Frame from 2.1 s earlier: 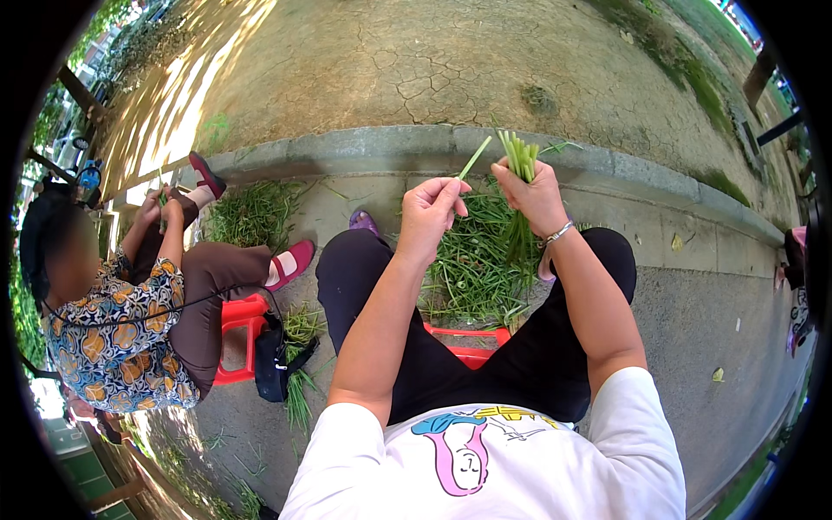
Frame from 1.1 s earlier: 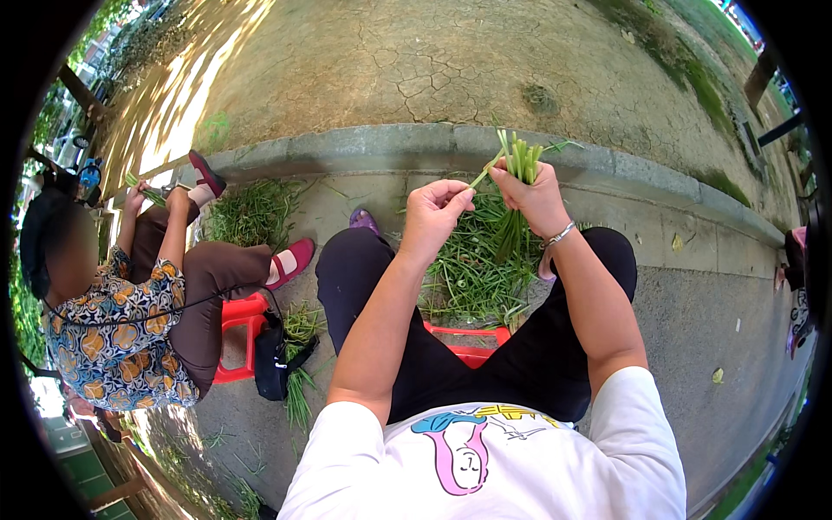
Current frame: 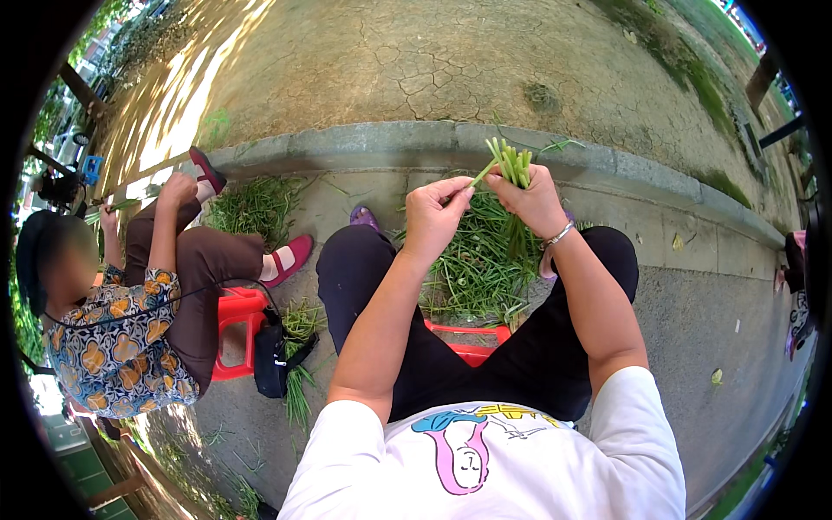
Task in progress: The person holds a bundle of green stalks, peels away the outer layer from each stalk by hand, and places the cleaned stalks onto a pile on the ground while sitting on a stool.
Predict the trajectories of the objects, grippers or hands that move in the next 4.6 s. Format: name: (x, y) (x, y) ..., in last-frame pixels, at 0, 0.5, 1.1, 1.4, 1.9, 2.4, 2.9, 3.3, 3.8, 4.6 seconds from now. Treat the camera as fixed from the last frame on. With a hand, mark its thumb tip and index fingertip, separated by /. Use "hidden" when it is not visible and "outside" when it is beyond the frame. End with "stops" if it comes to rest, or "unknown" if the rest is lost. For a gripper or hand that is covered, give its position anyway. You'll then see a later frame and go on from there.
left hand: (469, 191)/(471, 181) (470, 189)/(472, 180) (468, 192)/(470, 183) (469, 192)/(470, 183) (471, 194)/(476, 188) (470, 192)/(478, 187) (466, 188)/(477, 189) (467, 185)/(479, 191) (469, 190)/(482, 198) (470, 192)/(479, 198)

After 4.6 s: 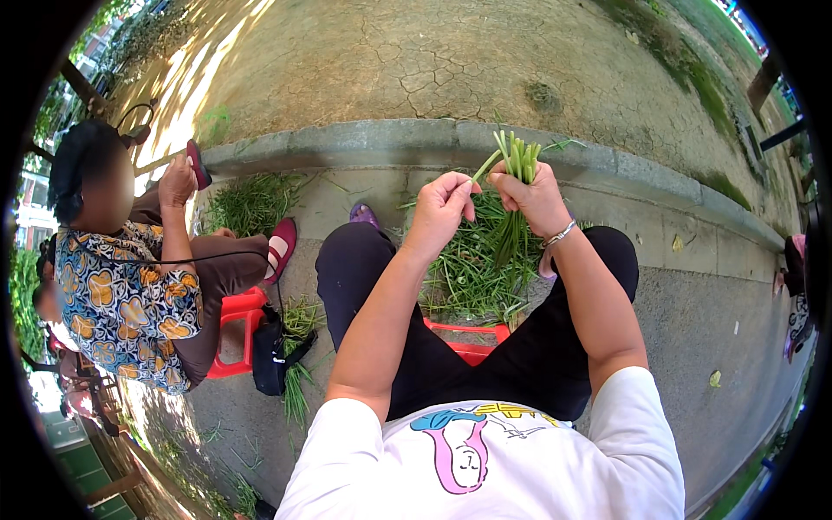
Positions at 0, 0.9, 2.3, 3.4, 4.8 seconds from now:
bundle of green stalks: (519, 192) (517, 197) (497, 218) (493, 213) (424, 177)
left hand: (471, 184)/(479, 190) (474, 190)/(481, 193) (504, 230)/(489, 168) (516, 218)/(520, 212) (343, 143)/(350, 143)
right hand: (494, 176)/(494, 177) (489, 184)/(489, 186) (481, 190)/(476, 188) (476, 193)/(468, 173) (513, 166)/(496, 193)

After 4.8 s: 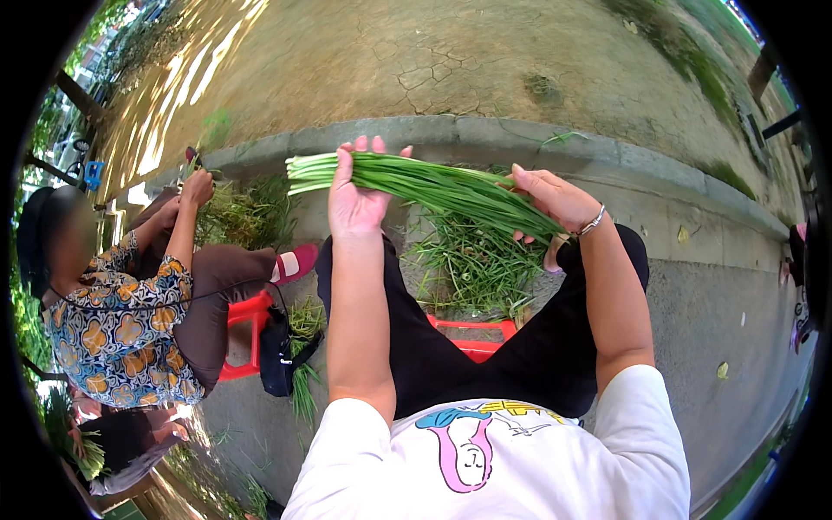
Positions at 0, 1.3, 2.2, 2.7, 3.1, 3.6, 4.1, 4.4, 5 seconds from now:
bundle of green stalks: (422, 183) (416, 180) (416, 186) (424, 248) (448, 300) (454, 279) (458, 273) (459, 258) (477, 268)
left hand: (338, 150)/(346, 151) (308, 172)/(314, 168) (313, 168)/(320, 167) (361, 204)/(371, 207) (426, 261)/(432, 262) (451, 251)/(455, 248) (421, 223)/(424, 211) (427, 210)/(429, 196) (420, 211)/(426, 189)
right hand: (513, 170)/(496, 197) (570, 166)/(556, 172) (563, 166)/(563, 158) (598, 158)/(591, 151) (606, 166)/(600, 159) (512, 203)/(506, 190) (473, 314)/(458, 293) (460, 289)/(461, 266) (476, 299)/(475, 291)

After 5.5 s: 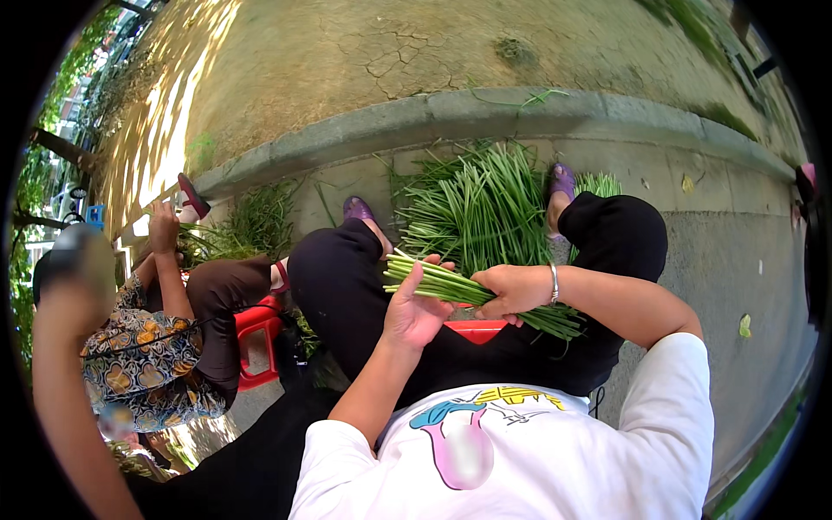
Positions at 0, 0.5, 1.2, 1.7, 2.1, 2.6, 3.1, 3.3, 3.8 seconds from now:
bundle of green stalks: (477, 294) (576, 250) (620, 265) (609, 233) (611, 203) hidden hidden hidden hidden
left hand: (418, 263)/(431, 256) (373, 201)/(389, 181) (433, 247)/(446, 243) (454, 262)/(461, 260) (466, 269)/(472, 266) (498, 294)/(501, 289) (503, 300)/(505, 294) (503, 298)/(505, 292) (495, 291)/(498, 285)
right hand: (480, 318)/(482, 307) (612, 316)/(603, 295) (623, 262)/(628, 260) (609, 237)/(625, 234) (611, 201)/(622, 192) (529, 147)/(526, 136) (471, 214)/(490, 202) (462, 218)/(479, 201) (460, 216)/(470, 205)

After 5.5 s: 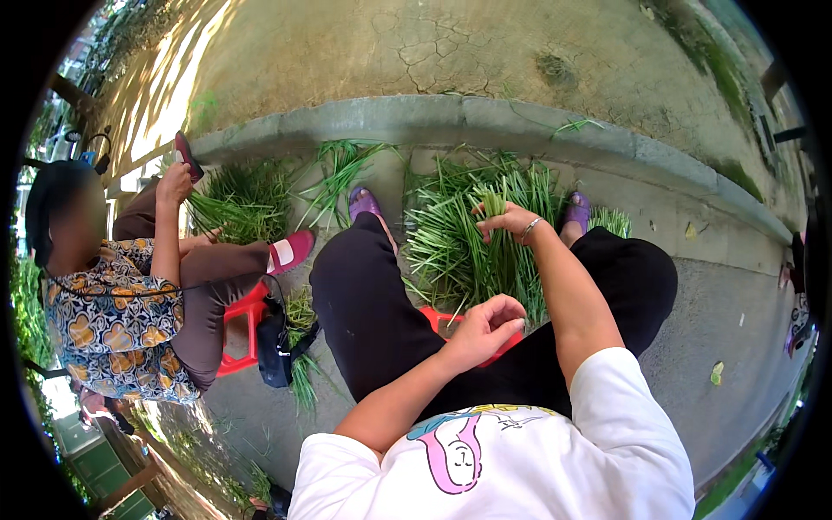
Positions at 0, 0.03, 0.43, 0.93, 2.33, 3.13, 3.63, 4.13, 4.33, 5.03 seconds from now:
bundle of green stalks: (497, 227) (498, 227) (528, 216) (507, 196) (469, 190) (475, 192) (468, 193) stops
left hand: (519, 322)/(522, 314) (517, 321)/(520, 313) (496, 244)/(460, 174) (534, 199)/(541, 168) (493, 160)/(490, 160) (508, 171)/(506, 161) (502, 169)/(494, 161) (503, 171)/(495, 163) (503, 170)/(494, 165) (498, 172)/(490, 170)
right hand: (481, 223)/(477, 214) (482, 225)/(477, 215) (506, 218)/(505, 214) (483, 173)/(494, 157) (591, 88)/(568, 85) (510, 142)/(507, 146) (514, 142)/(517, 143) (512, 155)/(513, 152) (519, 145)/(519, 146) (591, 98)/(584, 101)

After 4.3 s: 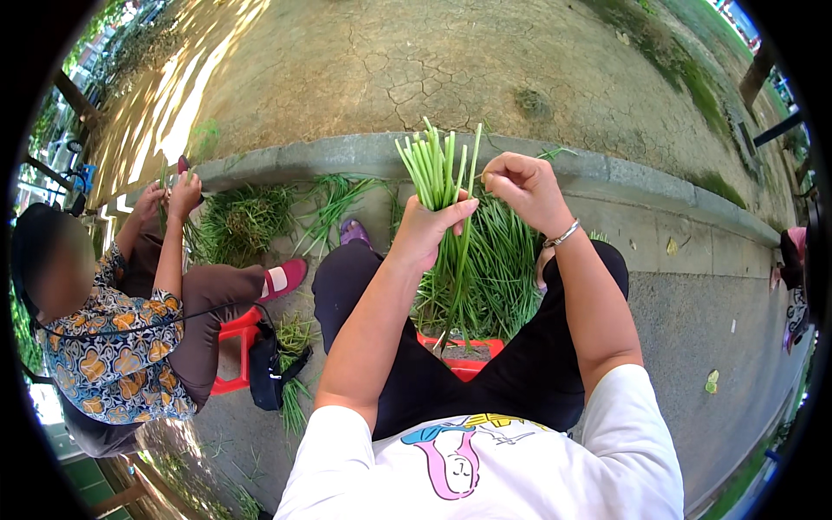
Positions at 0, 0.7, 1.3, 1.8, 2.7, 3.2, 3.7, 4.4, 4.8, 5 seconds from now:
bundle of green stalks: (445, 224) (440, 226) (446, 229) (450, 232) (445, 231) (452, 241) (436, 219) (415, 209) stops
left hand: (474, 203)/(467, 199) (470, 205)/(463, 203) (471, 209)/(473, 207) (472, 215)/(477, 208) (466, 212)/(470, 208) (477, 223)/(479, 217) (450, 187)/(451, 189) (414, 166)/(412, 168) (419, 169)/(417, 167) (422, 172)/(421, 169)
right hand: (488, 180)/(488, 181) (551, 133)/(545, 137) (492, 160)/(487, 164) (484, 162)/(499, 182) (508, 152)/(514, 157) (508, 156)/(505, 157) (468, 209)/(467, 212) (468, 199)/(460, 208) (463, 205)/(458, 202) (461, 203)/(457, 200)

